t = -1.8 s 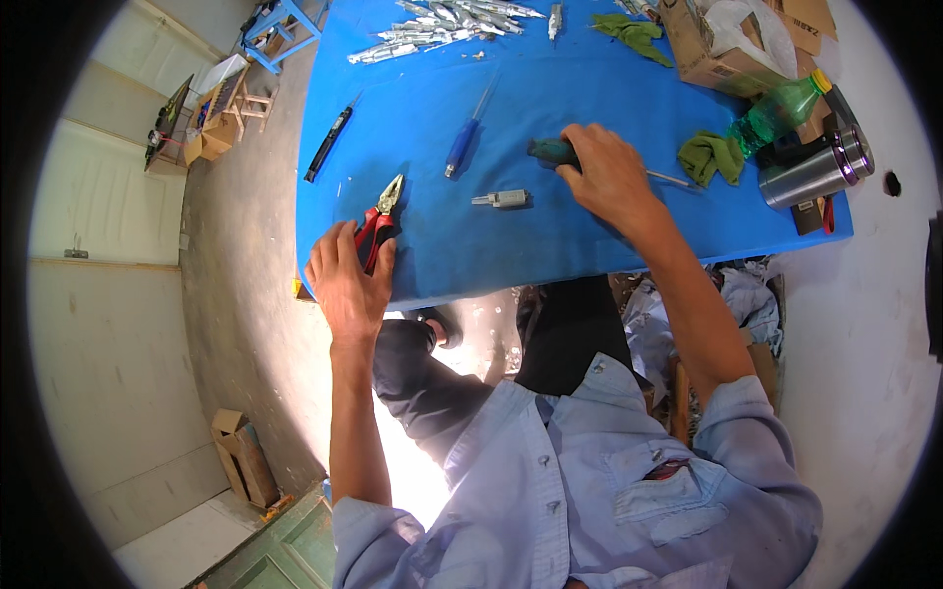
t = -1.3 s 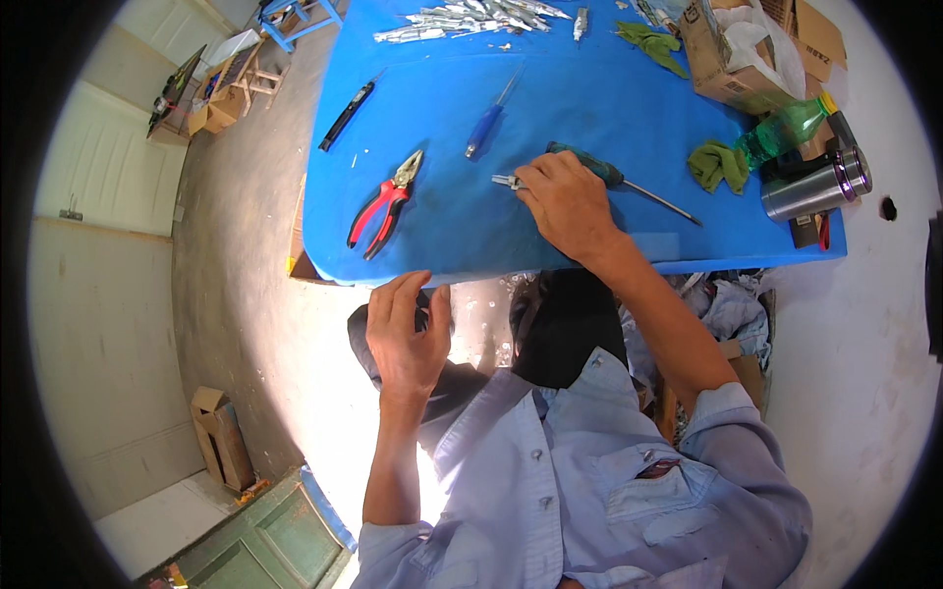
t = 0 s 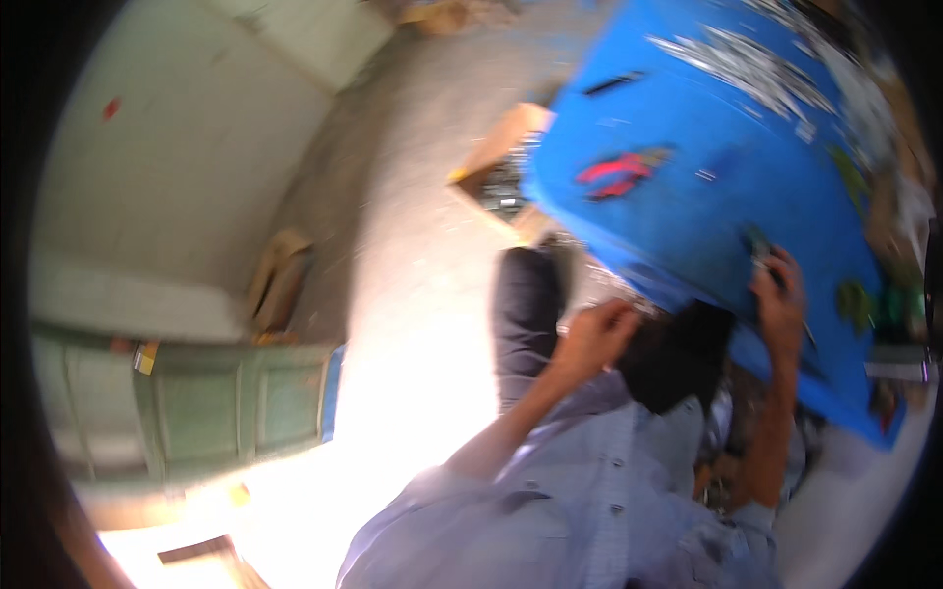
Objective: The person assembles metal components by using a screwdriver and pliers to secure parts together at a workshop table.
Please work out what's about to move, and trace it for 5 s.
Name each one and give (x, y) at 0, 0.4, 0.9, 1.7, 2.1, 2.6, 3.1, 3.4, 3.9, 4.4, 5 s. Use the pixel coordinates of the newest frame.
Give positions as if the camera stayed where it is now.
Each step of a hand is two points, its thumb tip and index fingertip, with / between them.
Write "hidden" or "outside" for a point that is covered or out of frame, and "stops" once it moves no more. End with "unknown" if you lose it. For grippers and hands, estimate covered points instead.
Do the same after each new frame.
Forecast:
small metal component with prongs: (763, 262) hidden hidden hidden hidden (639, 326) (781, 172) (662, 274) (628, 333) (617, 341) (620, 337)
left hand: (631, 319)/(629, 311) (598, 319)/(597, 314) (569, 305)/(569, 301) (619, 318)/(615, 307) (650, 329)/(653, 324) (633, 331)/(633, 320) (652, 328)/(652, 318) (628, 308)/(626, 301) (619, 321)/(623, 330) (619, 323)/(615, 338) (617, 320)/(616, 336)
right hand: (762, 273)/(763, 262) (793, 248)/(793, 244) (817, 235)/(821, 226) (720, 301)/(729, 275) (664, 342)/(667, 321) (638, 349)/(644, 329) (789, 169)/(775, 170) (674, 283)/(668, 266) (634, 346)/(641, 317) (631, 349)/(635, 325) (627, 349)/(632, 327)

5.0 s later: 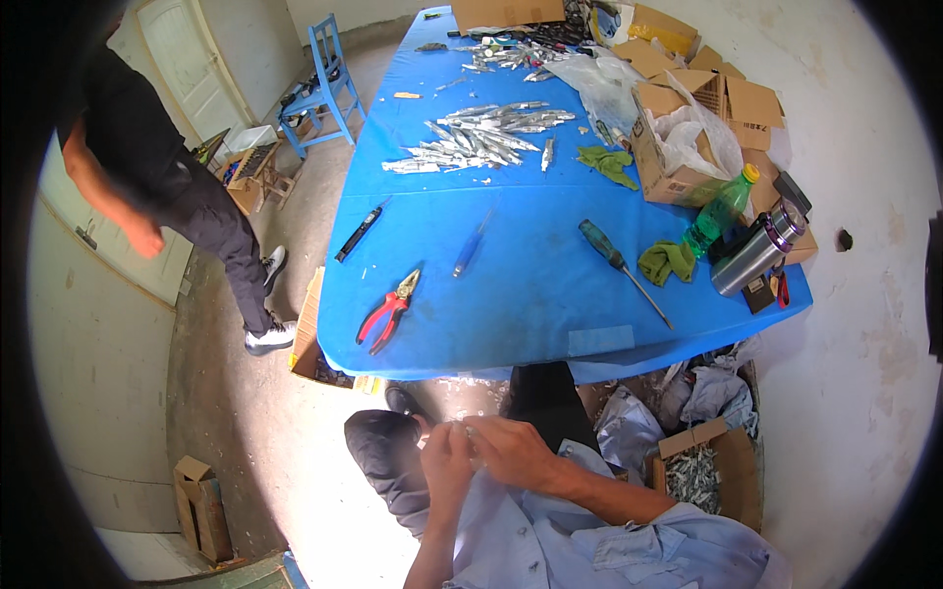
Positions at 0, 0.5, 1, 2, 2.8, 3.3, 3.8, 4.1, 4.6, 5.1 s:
red-handled pliers: (395, 303) (395, 303) (395, 303) (395, 303) (388, 307) (421, 350) (500, 414) (478, 420) (482, 424) (479, 427)
small metal component with prongs: (470, 436) (464, 434) (467, 434) (549, 314) (569, 293) (562, 292) (535, 333) (518, 361) (495, 379) (492, 389)
left hand: (456, 426)/(466, 437) (456, 424)/(464, 432) (462, 431)/(469, 431) (410, 399)/(427, 409) (395, 326)/(373, 305) (423, 362)/(444, 350) (509, 428)/(518, 416) (496, 445)/(506, 427) (491, 454)/(490, 426) (485, 452)/(475, 428)
right hand: (476, 444)/(469, 426) (469, 438)/(464, 422) (474, 436)/(470, 424) (547, 322)/(546, 309) (569, 299)/(569, 286) (562, 299)/(566, 285) (538, 343)/(538, 323) (521, 371)/(519, 350) (502, 386)/(498, 367) (500, 396)/(495, 379)

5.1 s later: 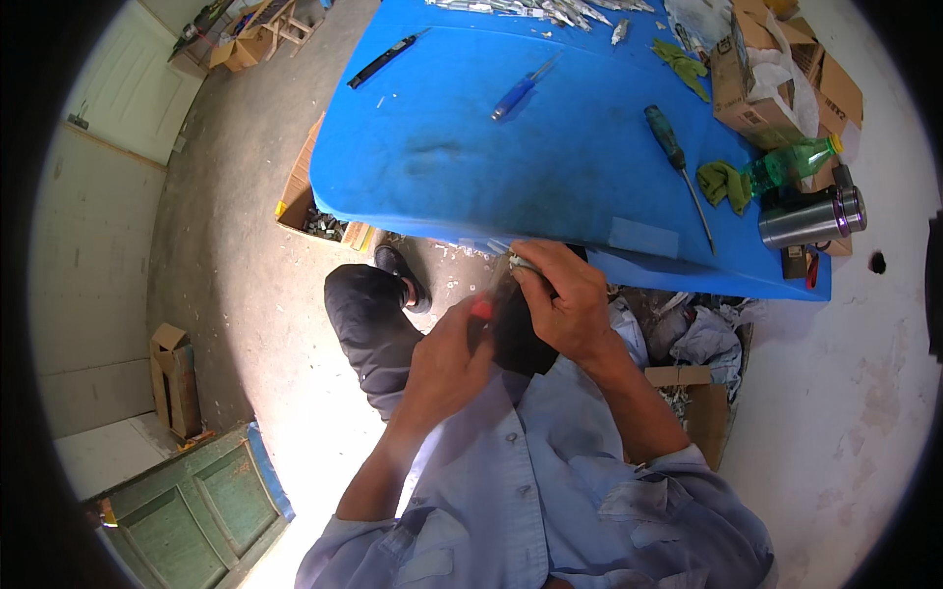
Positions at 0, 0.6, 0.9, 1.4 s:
red-handled pliers: (485, 305) (470, 305) (460, 304) (434, 286)
left hand: (486, 337)/(479, 305) (469, 329)/(460, 301) (458, 323)/(449, 294) (427, 314)/(420, 286)

